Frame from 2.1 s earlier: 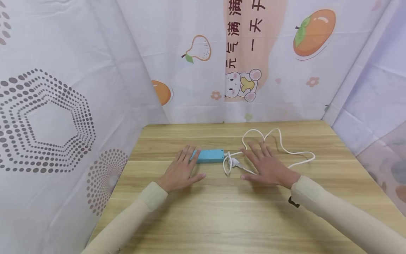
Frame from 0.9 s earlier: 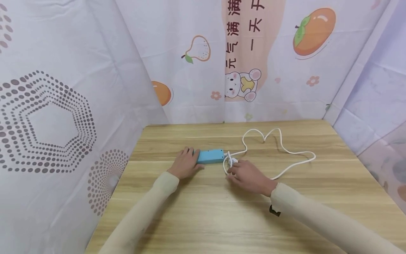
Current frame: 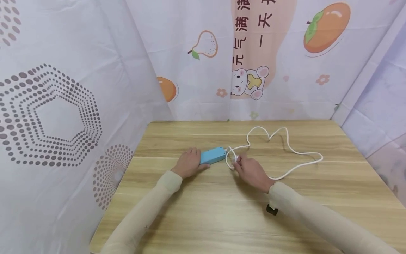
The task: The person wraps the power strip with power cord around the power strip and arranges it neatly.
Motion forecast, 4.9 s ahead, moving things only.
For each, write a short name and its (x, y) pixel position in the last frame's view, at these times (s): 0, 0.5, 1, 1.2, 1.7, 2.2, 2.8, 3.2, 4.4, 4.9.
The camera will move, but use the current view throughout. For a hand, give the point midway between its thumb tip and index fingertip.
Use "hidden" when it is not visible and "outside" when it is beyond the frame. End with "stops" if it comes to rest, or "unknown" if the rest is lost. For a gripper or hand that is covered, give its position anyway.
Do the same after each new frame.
blue power strip with white cord: (210, 157) (211, 153) (214, 154) (213, 155) (217, 162) (215, 168) (217, 175) (217, 178) (219, 183) (213, 170)
left hand: (202, 162) (203, 159) (207, 160) (208, 160) (210, 167) (209, 173) (210, 180) (210, 183) (211, 187) (207, 175)
right hand: (235, 165) (228, 163) (227, 165) (227, 165) (226, 172) (231, 171) (227, 174) (227, 175) (230, 170) (226, 165)

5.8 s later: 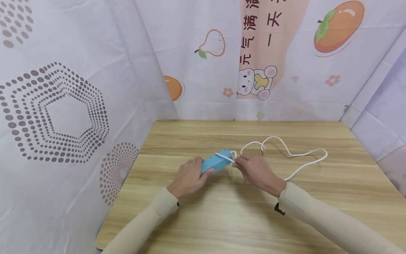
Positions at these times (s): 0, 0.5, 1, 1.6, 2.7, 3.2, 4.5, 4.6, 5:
blue power strip with white cord: (214, 163) (214, 162) (216, 164) (218, 167) (226, 189) (228, 188) (216, 162) stops
left hand: (207, 169) (206, 167) (209, 168) (211, 170) (221, 189) (221, 192) (209, 168) (209, 167) (210, 165)
right hand: (233, 167) (234, 169) (233, 174) (233, 177) (231, 184) (233, 177) (233, 167) stops

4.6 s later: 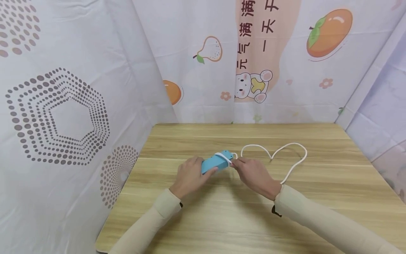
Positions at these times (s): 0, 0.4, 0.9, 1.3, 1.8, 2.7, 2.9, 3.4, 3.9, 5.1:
blue power strip with white cord: (214, 163) (214, 162) (215, 159) (218, 163) (219, 167) (228, 194) (229, 195) (227, 184) (224, 181) (219, 166)
left hand: (208, 168) (209, 166) (210, 164) (212, 166) (214, 169) (222, 195) (222, 198) (221, 189) (218, 187) (212, 174)
right hand: (231, 167) (232, 170) (231, 172) (232, 174) (231, 177) (230, 179) (229, 178) (234, 173) stops

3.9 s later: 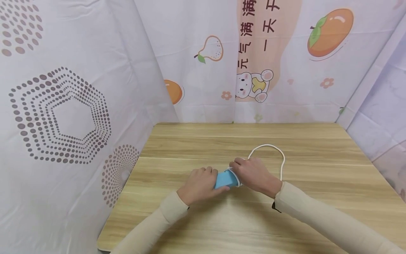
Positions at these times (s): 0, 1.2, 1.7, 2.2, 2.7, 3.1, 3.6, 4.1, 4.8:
blue power strip with white cord: (225, 180) (219, 165) (218, 163) (220, 163) (222, 165) (222, 165) (222, 164) (230, 183) (233, 194)
left hand: (218, 186) (213, 173) (213, 171) (214, 168) (218, 170) (218, 169) (217, 168) (226, 186) (227, 200)
right hand: (235, 173) (235, 170) (235, 173) (235, 174) (232, 175) (231, 174) (231, 175) (234, 180) (234, 181)

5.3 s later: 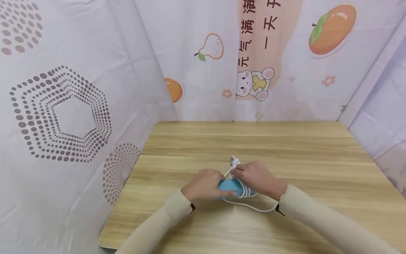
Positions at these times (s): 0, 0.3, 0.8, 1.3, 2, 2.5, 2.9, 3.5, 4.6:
blue power strip with white cord: (232, 189) (230, 186) (226, 179) (221, 164) (220, 157) (221, 156) (220, 157) (223, 159) (233, 182)
left hand: (225, 195) (225, 194) (221, 186) (216, 174) (214, 164) (215, 164) (215, 164) (220, 162) (227, 186)
right hand: (235, 179) (235, 177) (235, 172) (234, 168) (239, 164) (239, 168) (236, 171) (233, 172) unknown

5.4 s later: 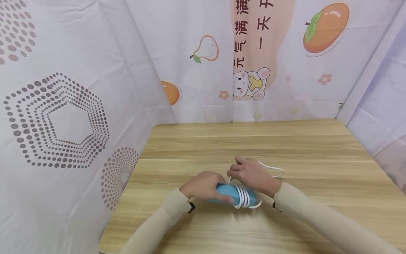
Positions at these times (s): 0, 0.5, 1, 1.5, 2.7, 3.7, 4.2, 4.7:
blue power strip with white cord: (232, 195) (230, 184) (226, 177) (223, 164) (222, 159) (229, 163) (233, 177) (233, 193)
left hand: (226, 200) (228, 190) (227, 182) (222, 171) (219, 160) (226, 164) (231, 177) (230, 195)

